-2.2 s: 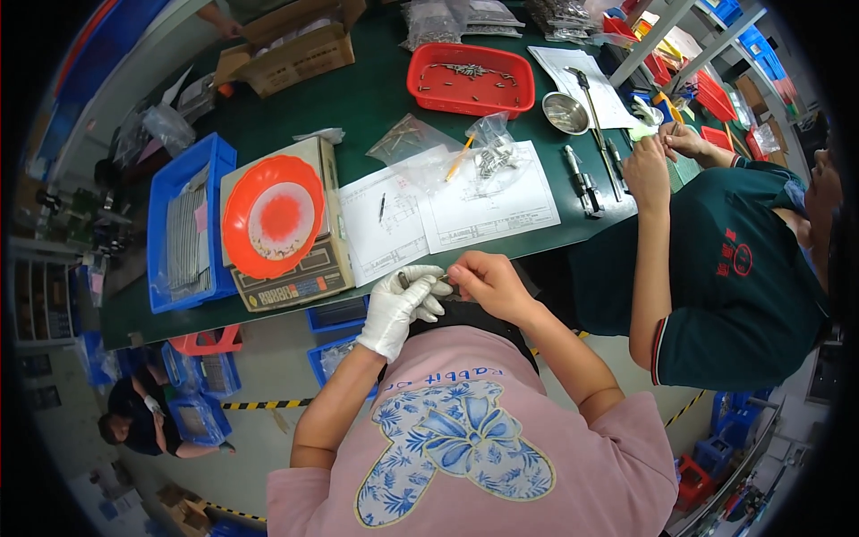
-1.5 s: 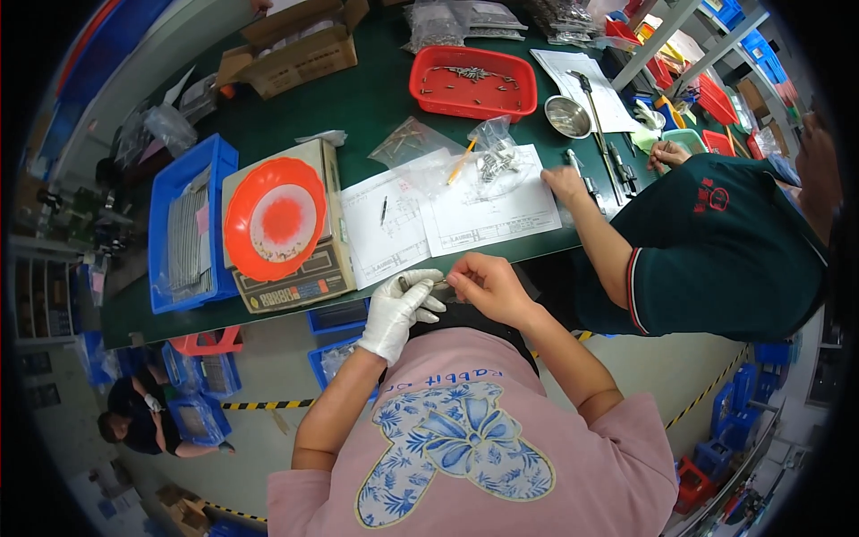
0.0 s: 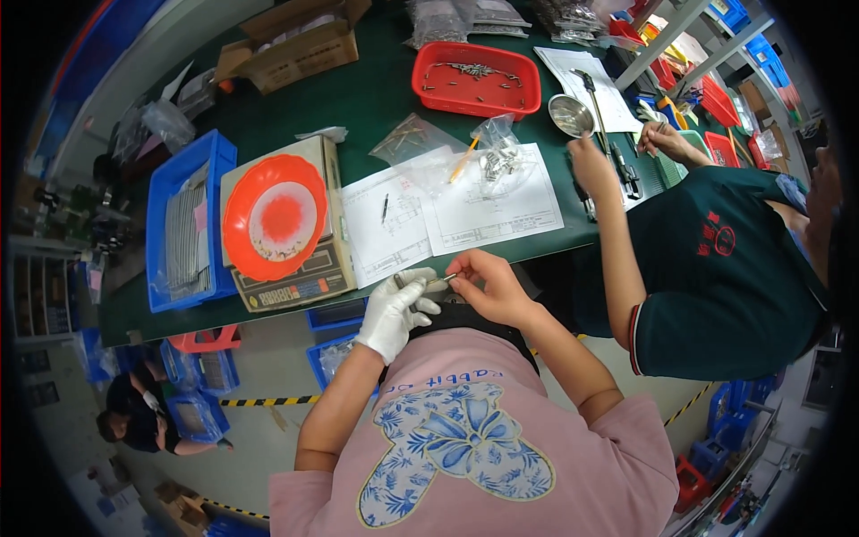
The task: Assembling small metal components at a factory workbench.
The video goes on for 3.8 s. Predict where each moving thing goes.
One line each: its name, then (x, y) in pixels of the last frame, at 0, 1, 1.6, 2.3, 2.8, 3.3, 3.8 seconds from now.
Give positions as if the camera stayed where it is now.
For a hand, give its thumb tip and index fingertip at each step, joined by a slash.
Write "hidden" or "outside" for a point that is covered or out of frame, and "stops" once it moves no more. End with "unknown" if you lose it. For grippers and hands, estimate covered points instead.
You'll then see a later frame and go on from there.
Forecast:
dark metal cylindrical rod: (399, 282) (364, 324) hidden hidden (388, 239) (399, 268) (399, 272)
thin brass pin: (440, 279) hidden hidden hidden (423, 254) (440, 286) (441, 289)
small silver metal sleeve: (451, 275) (487, 195) (515, 117) hidden hidden hidden hidden
small silver metal sleeve: hidden hidden hidden (506, 182) (463, 256) (460, 287) (460, 290)
left hand: (420, 280)/(429, 276) (366, 304)/(371, 298) (357, 303)/(366, 301) (360, 303)/(368, 300) (405, 244)/(417, 241) (420, 271)/(433, 267) (419, 273)/(432, 269)
right hand: (453, 283)/(454, 273) (486, 202)/(492, 206) (519, 120)/(526, 123) (507, 188)/(513, 186) (468, 255)/(473, 248) (469, 291)/(473, 281) (465, 292)/(470, 284)

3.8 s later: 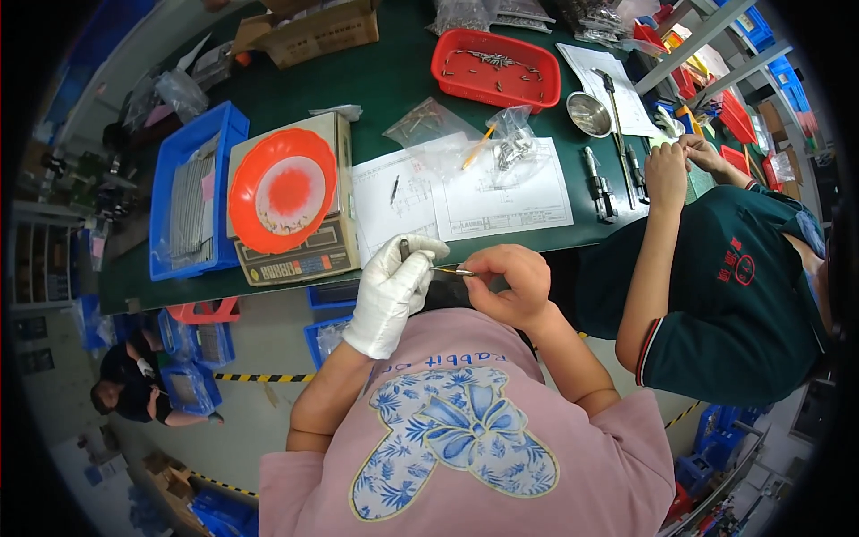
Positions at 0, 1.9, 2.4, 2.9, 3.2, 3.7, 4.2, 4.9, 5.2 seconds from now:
dark metal cylindrical rod: (404, 250) (411, 257) (408, 261) (420, 271) (427, 277) (432, 262) (422, 279) (426, 271) (428, 267)
thin brass pin: (446, 270) (444, 278) (440, 277) (453, 273) (457, 267) (465, 267) (467, 266) (453, 272) (460, 271)
left hand: (425, 252)/(438, 250) (429, 261)/(440, 259) (427, 266)/(439, 260) (431, 266)/(441, 253) (447, 287)/(450, 262) (438, 264)/(446, 253) (439, 282)/(455, 257) (423, 278)/(439, 260) (426, 270)/(444, 252)
right hand: (470, 276)/(475, 267) (459, 282)/(468, 284) (453, 286)/(463, 285) (471, 271)/(478, 287) (474, 260)/(488, 283) (481, 261)/(492, 280) (481, 258)/(495, 280) (467, 274)/(476, 286) (473, 269)/(482, 290)

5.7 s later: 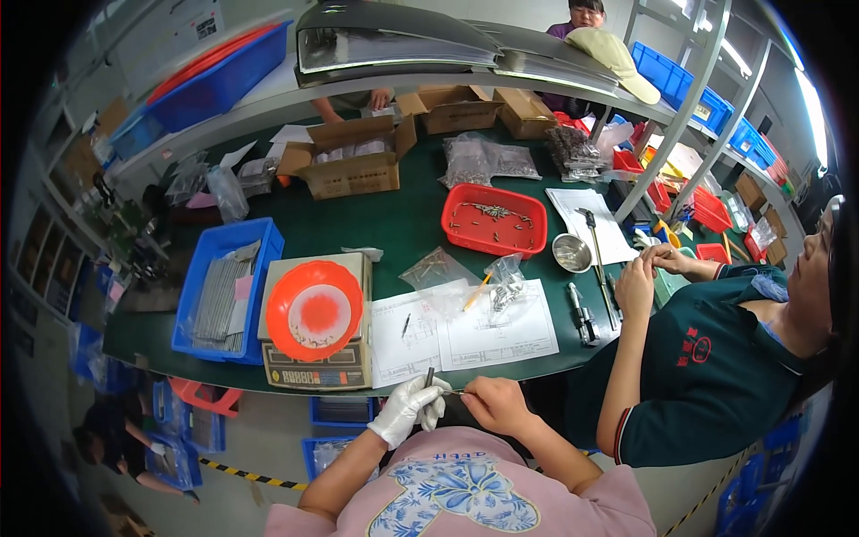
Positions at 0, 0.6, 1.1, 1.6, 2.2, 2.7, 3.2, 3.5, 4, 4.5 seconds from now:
left hand: (436, 387)/(445, 391) (439, 391)/(450, 394) (439, 398)/(445, 383) (435, 388)/(440, 379) (435, 401)/(443, 382) (434, 385)/(437, 367) (435, 385)/(445, 378) stops

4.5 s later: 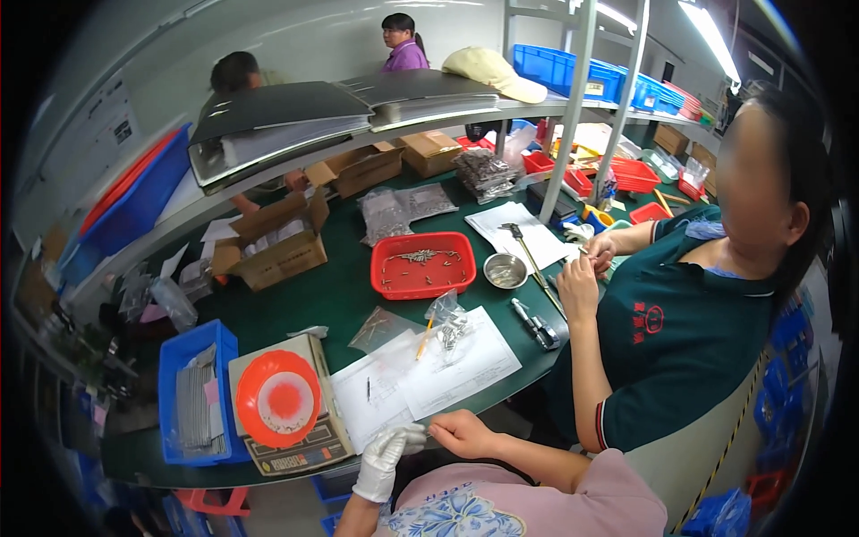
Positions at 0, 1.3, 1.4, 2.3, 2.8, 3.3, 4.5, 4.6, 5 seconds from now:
dark metal cylindrical rod: hidden (396, 442) (412, 445) (401, 424) hidden hidden hidden hidden hidden
thin brass pin: hidden (430, 435) (430, 434) (431, 432) (424, 446) (429, 436) (427, 425) (422, 420) hidden
small silver metal sleeve: hidden hidden hidden (439, 432) (433, 445) (436, 433) (436, 420) (433, 415) hidden
left hand: (398, 432)/(412, 428) (417, 438)/(409, 428) (402, 430)/(410, 430) (410, 431)/(424, 446) (394, 431)/(414, 453) (420, 440)/(416, 435) (410, 435)/(408, 431) (408, 430)/(404, 424) (407, 431)/(410, 433)
right hand: (431, 431)/(440, 435) (438, 431)/(449, 436) (438, 431)/(450, 434) (440, 433)/(453, 432) (441, 440)/(450, 442) (439, 425)/(458, 438) (437, 407)/(450, 430) (436, 402)/(445, 425) (430, 415)/(432, 432)

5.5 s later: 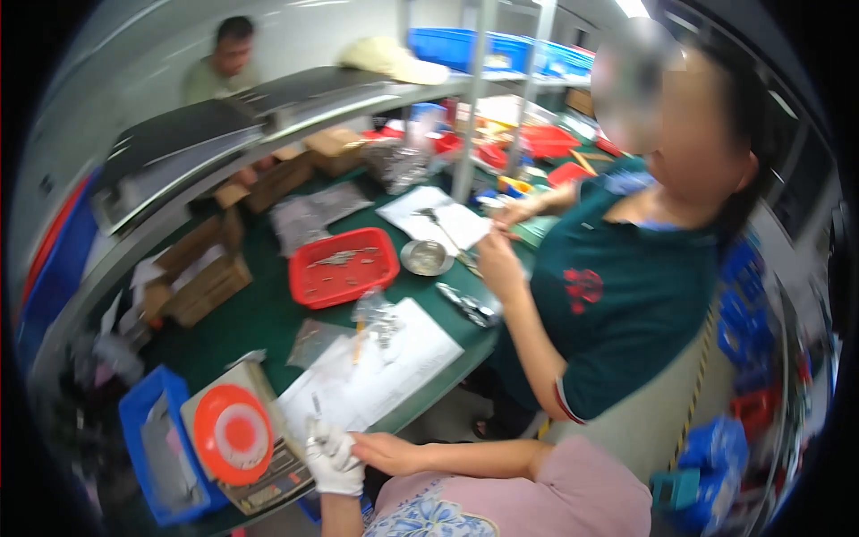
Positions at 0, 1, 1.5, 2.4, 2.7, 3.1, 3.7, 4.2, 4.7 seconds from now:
dark metal cylindrical rod: hidden (356, 446) (359, 451) (348, 449) (349, 449) (348, 452) (350, 460) stops
thin brass pin: hidden (377, 433) (379, 436) (374, 446) (374, 447) (374, 449) (374, 452) (375, 453) hidden
left hand: (303, 421)/(314, 443) (365, 435)/(368, 438) (371, 444)/(345, 422) (357, 443)/(368, 441) (358, 443)/(370, 441) (356, 445)/(367, 443) (373, 452)/(378, 451) stops
right hand: (353, 450)/(336, 441) (382, 423)/(394, 438) (384, 426)/(394, 439) (386, 447)/(391, 442) (386, 447)/(390, 442) (386, 446)/(387, 441) (382, 448)/(384, 442) (380, 450)/(384, 446) (386, 446)/(388, 440)

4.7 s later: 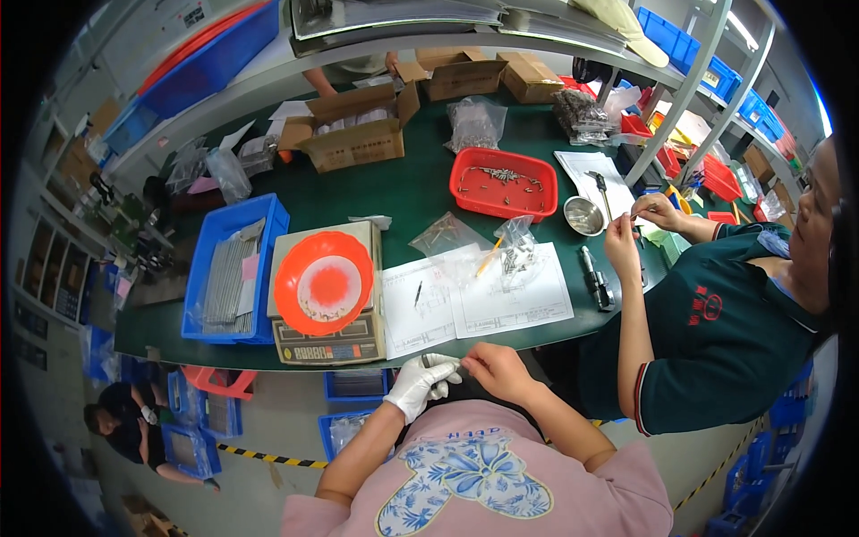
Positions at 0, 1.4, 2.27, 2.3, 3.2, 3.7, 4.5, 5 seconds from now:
thin brass pin: hidden (452, 361) (451, 351) (451, 351) (451, 358) (447, 354) (399, 370) (401, 365)
left hand: (450, 363)/(454, 365) (444, 362)/(449, 362) (438, 351)/(442, 364) (436, 346)/(441, 363) (443, 350)/(440, 374) (438, 346)/(438, 366) (389, 368)/(393, 388) (392, 364)/(395, 383)
right hand: (467, 364)/(472, 359) (461, 361)/(466, 359) (466, 348)/(464, 341) (465, 348)/(463, 341) (468, 356)/(469, 351) (471, 340)/(474, 342) (497, 293)/(498, 291) (516, 302)/(517, 301)

